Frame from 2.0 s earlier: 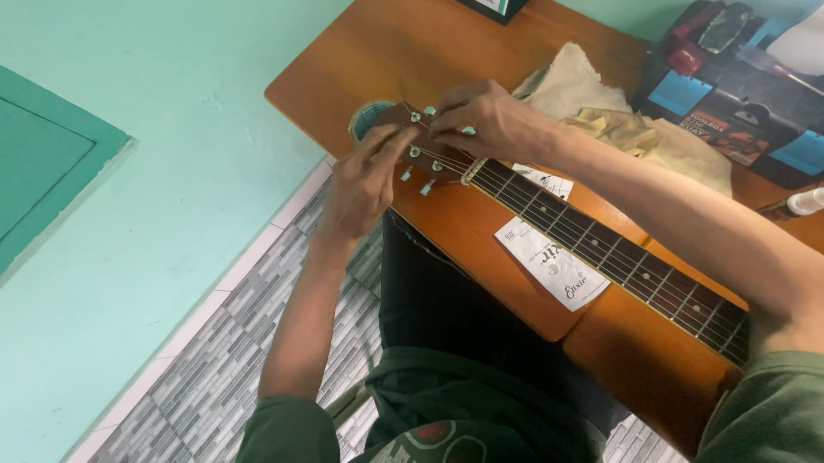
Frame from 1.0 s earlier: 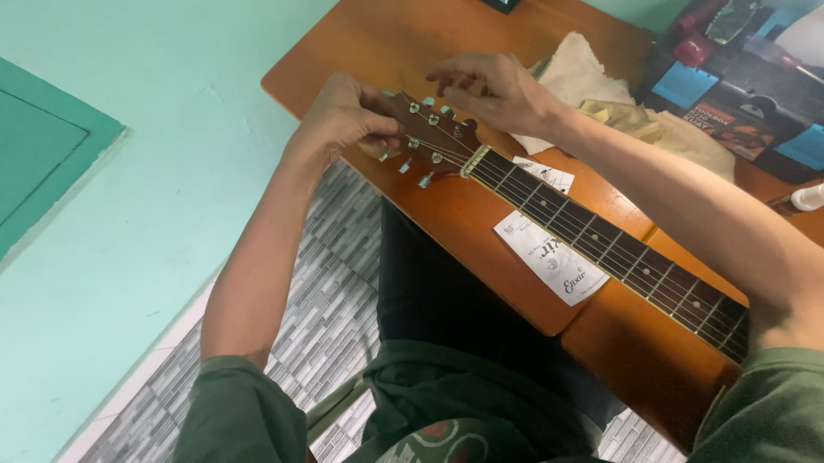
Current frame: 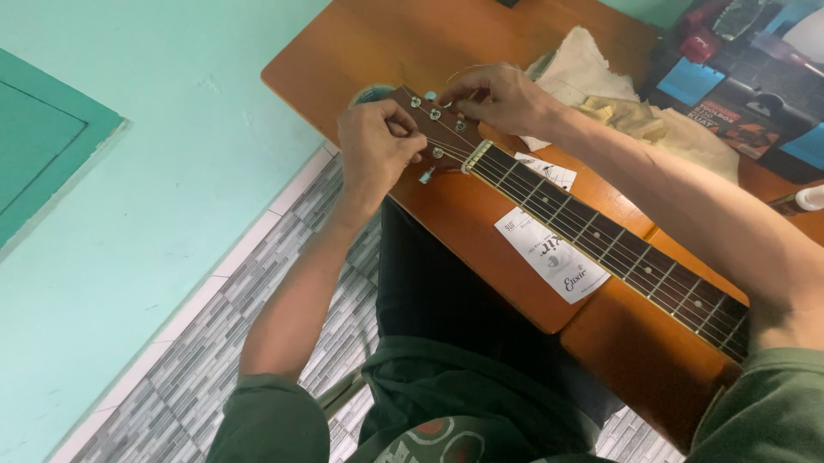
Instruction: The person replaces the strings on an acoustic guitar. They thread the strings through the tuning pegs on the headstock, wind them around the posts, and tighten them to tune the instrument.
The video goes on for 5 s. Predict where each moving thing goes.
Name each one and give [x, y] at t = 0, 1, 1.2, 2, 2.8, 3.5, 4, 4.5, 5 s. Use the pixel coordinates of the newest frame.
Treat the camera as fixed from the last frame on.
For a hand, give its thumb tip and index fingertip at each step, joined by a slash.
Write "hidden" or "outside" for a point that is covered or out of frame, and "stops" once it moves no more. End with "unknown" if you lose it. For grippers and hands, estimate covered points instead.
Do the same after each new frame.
left hand: [423, 136]/[418, 139] [431, 134]/[420, 141] [431, 135]/[422, 142] [430, 139]/[427, 144] [428, 138]/[425, 144] [432, 133]/[427, 136] [424, 125]/[432, 122] [401, 132]/[415, 114] [436, 120]/[446, 105]
right hand: [458, 104]/[439, 106] [463, 108]/[440, 111] [457, 106]/[441, 101] [455, 110]/[439, 107] [457, 108]/[440, 107] [456, 109]/[440, 108] [450, 102]/[442, 97] [458, 84]/[465, 87] [474, 93]/[480, 98]

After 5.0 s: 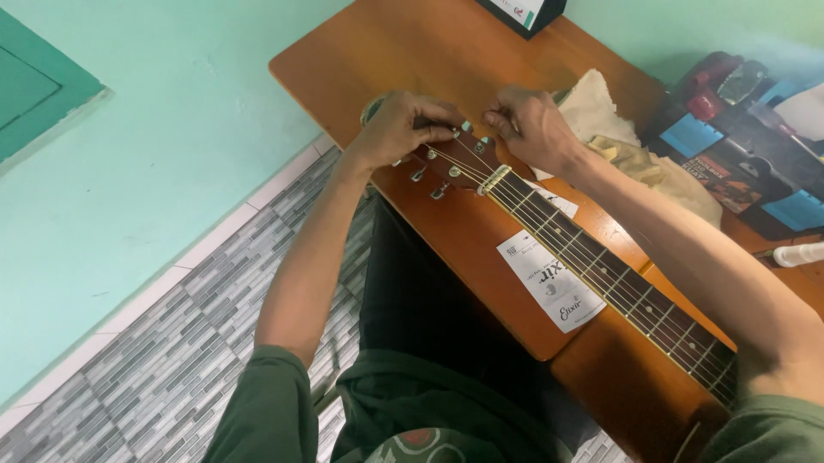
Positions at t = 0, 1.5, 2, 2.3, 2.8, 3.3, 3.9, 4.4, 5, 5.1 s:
acoustic guitar: [569, 242] [545, 214] [540, 215] [539, 211] [539, 208] [539, 211] stops
right hand: [491, 116]/[495, 122] [474, 133]/[466, 120] [463, 128]/[464, 131] [465, 147]/[460, 125] [460, 131]/[459, 125] [471, 123]/[460, 126] [459, 132]/[463, 142] [460, 111]/[458, 151] [473, 105]/[478, 138] [458, 123]/[471, 144]

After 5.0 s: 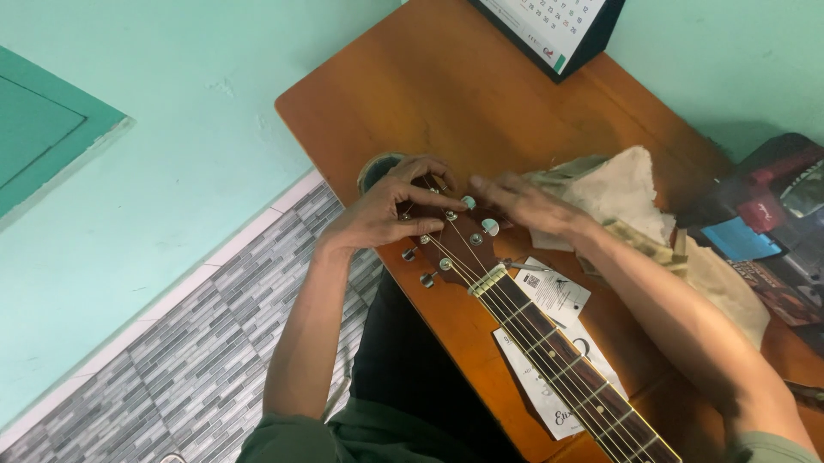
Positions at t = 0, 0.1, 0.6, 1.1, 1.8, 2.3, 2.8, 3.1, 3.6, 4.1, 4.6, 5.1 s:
right hand: [477, 180]/[486, 203] [456, 203]/[471, 225] [461, 189]/[486, 225] [470, 184]/[460, 190] [478, 207]/[470, 218] [472, 202]/[464, 210] [461, 212]/[466, 221] [488, 193]/[470, 180] [494, 252]/[461, 256] [486, 251]/[446, 243] [505, 142]/[496, 191] [485, 202]/[472, 197]

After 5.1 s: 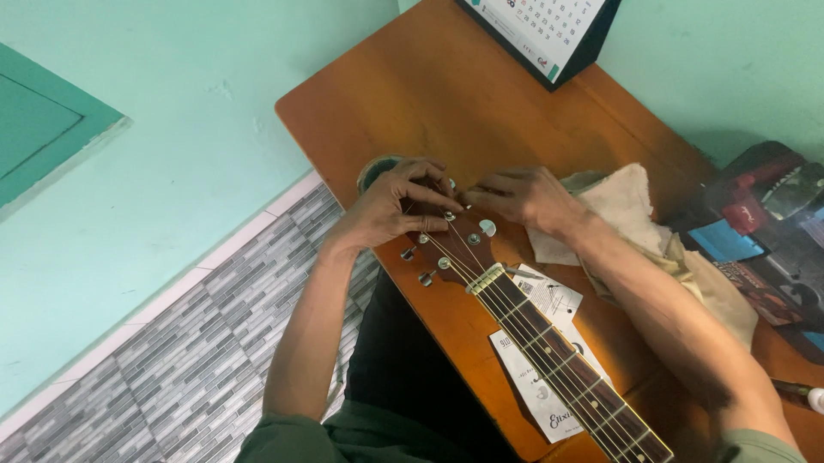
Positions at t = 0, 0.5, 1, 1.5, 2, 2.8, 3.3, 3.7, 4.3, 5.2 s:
right hand: [483, 204]/[470, 199] [456, 206]/[472, 219] [460, 191]/[479, 224] [469, 202]/[466, 201] [459, 200]/[469, 223] [473, 241]/[479, 233] [469, 225]/[472, 219] [470, 221]/[472, 227] [478, 181]/[489, 205] [481, 202]/[470, 200]

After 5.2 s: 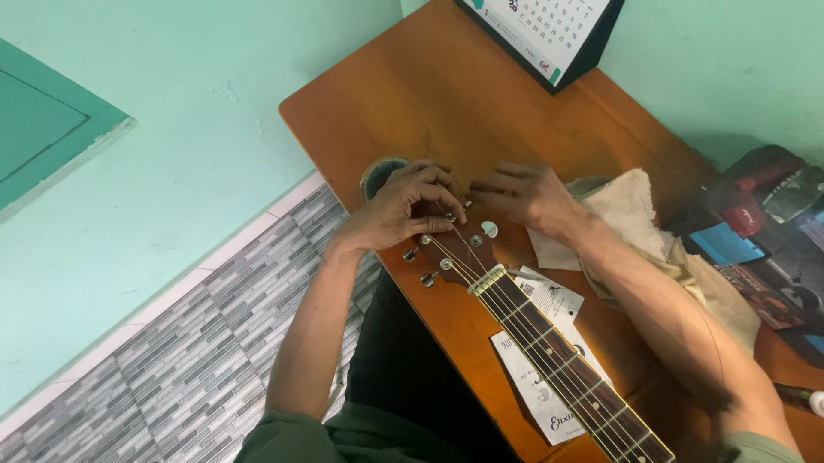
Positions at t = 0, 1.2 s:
right hand: [482, 201]/[471, 200] [472, 180]/[504, 216]

